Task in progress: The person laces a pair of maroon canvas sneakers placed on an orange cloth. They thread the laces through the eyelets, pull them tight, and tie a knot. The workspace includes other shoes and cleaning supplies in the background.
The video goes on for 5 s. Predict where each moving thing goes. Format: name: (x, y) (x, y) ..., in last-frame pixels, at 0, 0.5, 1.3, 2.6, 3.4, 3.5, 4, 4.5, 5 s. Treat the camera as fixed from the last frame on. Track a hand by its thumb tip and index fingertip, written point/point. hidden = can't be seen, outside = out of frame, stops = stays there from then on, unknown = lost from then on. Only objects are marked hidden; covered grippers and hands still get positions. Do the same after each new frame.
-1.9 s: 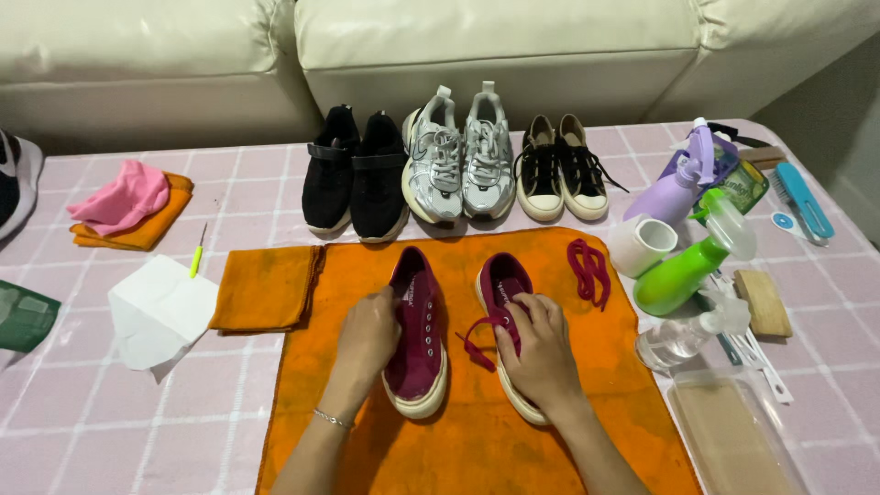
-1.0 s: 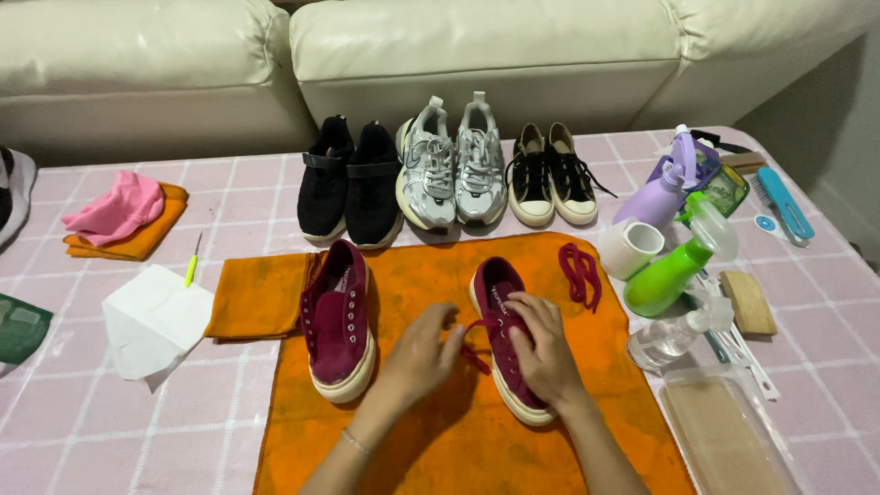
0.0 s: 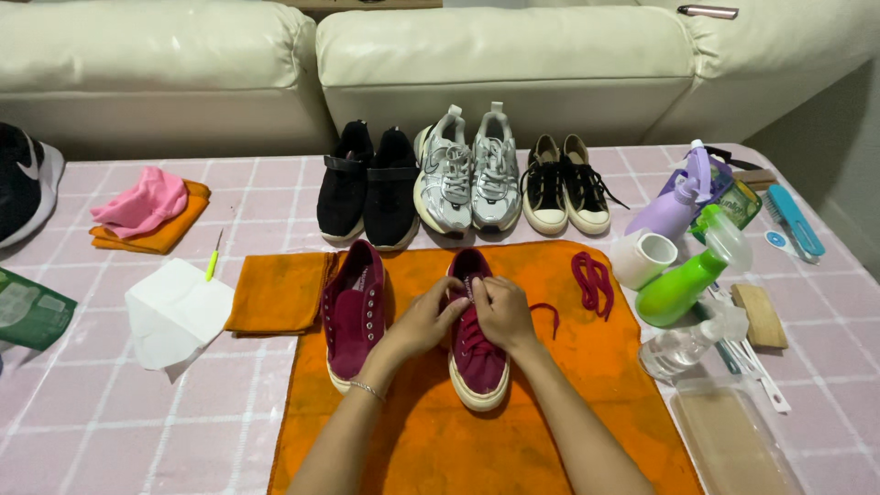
maroon canvas sneaker with lace: (477, 333) (492, 321) (485, 326) stops
left hand: (469, 300)/(467, 286) (423, 336)/(419, 359) (470, 302)/(470, 283) (482, 306)/(489, 292) (454, 302)/(462, 297) (454, 302)/(466, 296) (482, 310)/(478, 307) (456, 293)/(454, 298) (485, 302)/(485, 302)
right hand: (474, 278)/(483, 309) (502, 268)/(509, 303) (494, 306)/(485, 273) (490, 320)/(493, 308) (486, 309)/(484, 308) (486, 311)/(483, 307) stops

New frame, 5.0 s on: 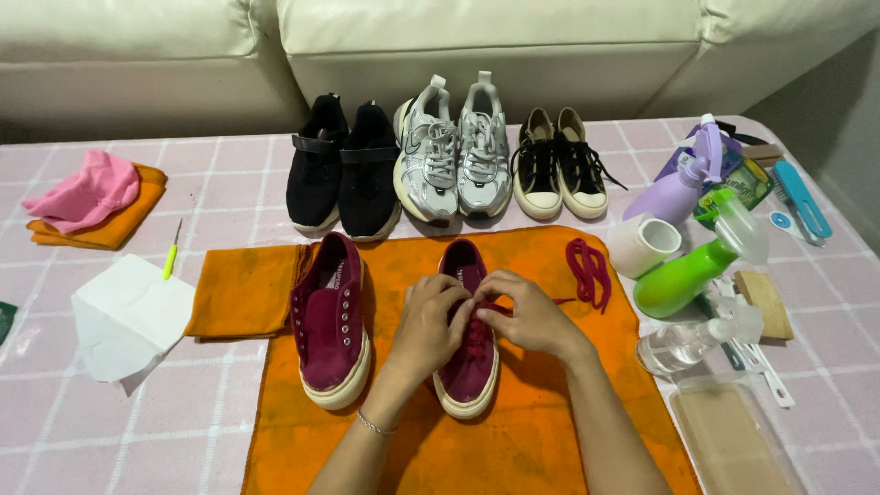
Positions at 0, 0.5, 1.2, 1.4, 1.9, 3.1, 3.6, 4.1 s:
threaded maroon shoelace: (476, 327) (479, 325) (456, 318) (474, 328) (479, 326) (451, 324) (465, 333) (461, 325)
left hand: (471, 304)/(471, 303) (470, 306)/(472, 307) (417, 273)/(426, 278) (462, 299)/(467, 279) (473, 304)/(475, 308) (336, 259)/(324, 246) (457, 312)/(441, 324) (448, 312)/(437, 323)
right hand: (479, 314)/(471, 302) (490, 311)/(488, 294) (486, 314)/(482, 298) (485, 315)/(482, 298) (486, 318)/(481, 300) (488, 318)/(486, 299) (463, 312)/(458, 304) (465, 304)/(470, 306)

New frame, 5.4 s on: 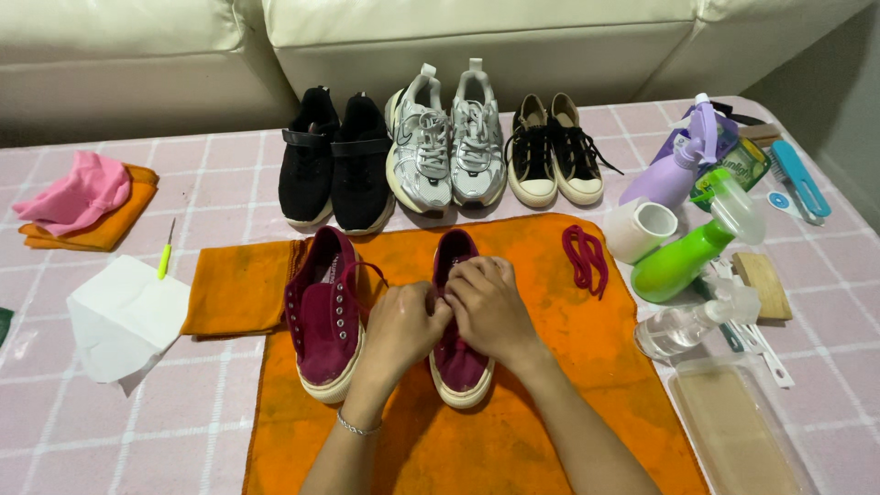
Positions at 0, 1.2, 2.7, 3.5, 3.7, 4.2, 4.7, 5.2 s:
threaded maroon shoelace: (455, 330) (461, 327) (475, 318) (468, 318) (469, 317) (466, 318) (451, 319) (472, 321)
left hand: (440, 302)/(434, 316) (440, 306)/(433, 317) (439, 305)/(434, 318) (451, 310)/(452, 305) (458, 309)/(453, 305) (460, 308)/(451, 313) (416, 315)/(409, 319) (466, 311)/(464, 300)
right hand: (448, 295)/(448, 293) (459, 295)/(455, 281) (542, 266)/(541, 250) (480, 295)/(479, 294) (475, 300)/(479, 303) (465, 305)/(485, 318) stops

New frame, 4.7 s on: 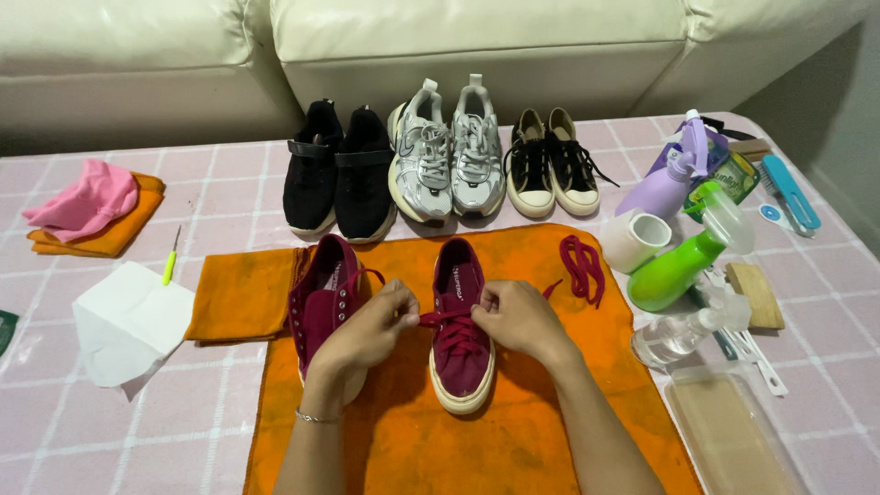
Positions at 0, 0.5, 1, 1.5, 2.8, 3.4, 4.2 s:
threaded maroon shoelace: (451, 326) (472, 327) (470, 331) (453, 324) (456, 327) (447, 319) (452, 329)
left hand: (417, 321)/(410, 325) (466, 318)/(464, 307) (460, 313)/(460, 318) (419, 309)/(419, 315) (432, 305)/(438, 309) (400, 298)/(405, 284) (405, 303)/(412, 302)

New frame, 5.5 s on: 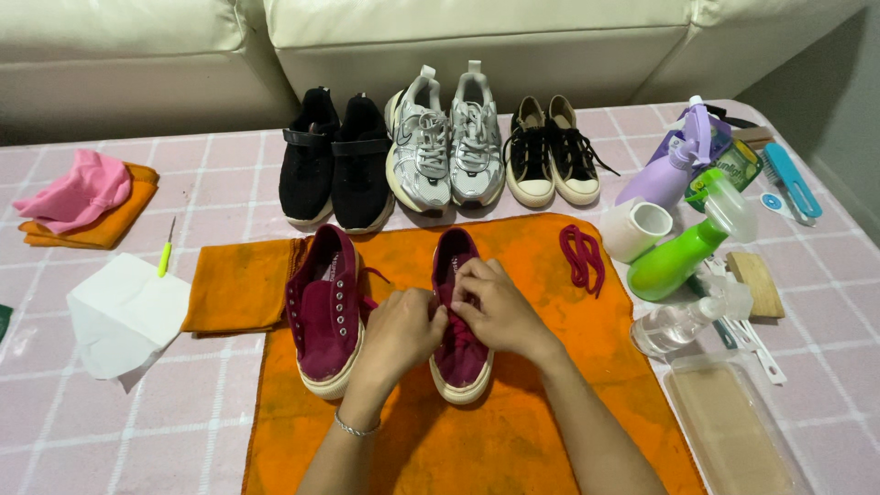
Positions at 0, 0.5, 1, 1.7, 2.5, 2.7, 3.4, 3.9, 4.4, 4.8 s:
threaded maroon shoelace: (458, 326) (467, 313) (453, 326) (474, 305) (451, 326) (458, 322) (457, 319) (455, 322) (478, 321) (476, 323)
right hand: (454, 308)/(458, 310) (486, 297)/(487, 298) (445, 311)/(443, 305) (517, 281)/(520, 284) (445, 302)/(445, 305) (462, 293)/(469, 299) (460, 299)/(458, 288) (455, 301)/(456, 302) (520, 271)/(528, 277) (546, 284)/(551, 283)

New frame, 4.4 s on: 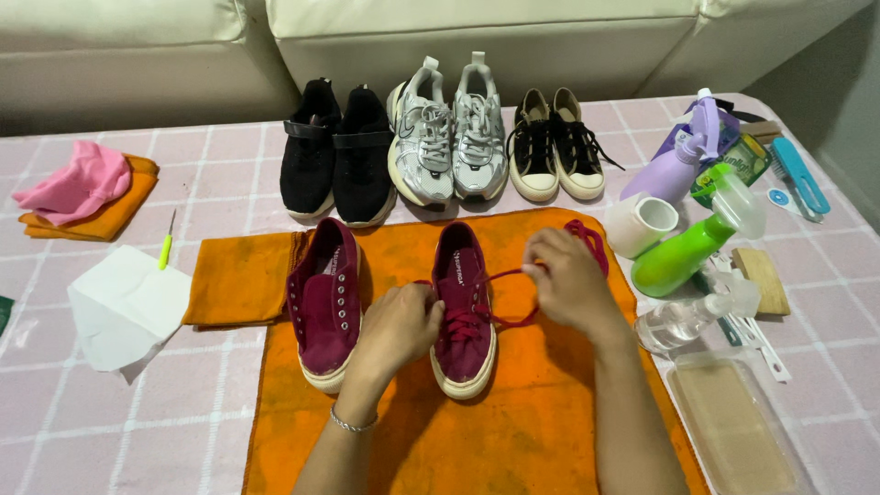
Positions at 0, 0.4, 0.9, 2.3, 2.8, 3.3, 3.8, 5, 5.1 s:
threaded maroon shoelace: (480, 316) (478, 319) (475, 315) (455, 319) (467, 321) (440, 313) (470, 321) (454, 318) (463, 321)
left hand: (442, 308)/(434, 319) (442, 306)/(437, 319) (466, 311)/(454, 313) (441, 306)/(439, 301) (459, 307)/(451, 311) (387, 301)/(379, 306) (459, 311)/(456, 304) (430, 303)/(430, 292) (450, 308)/(447, 298)
right hand: (523, 267)/(531, 272) (549, 279)/(554, 278) (483, 296)/(474, 284) (471, 307)/(476, 307) stops

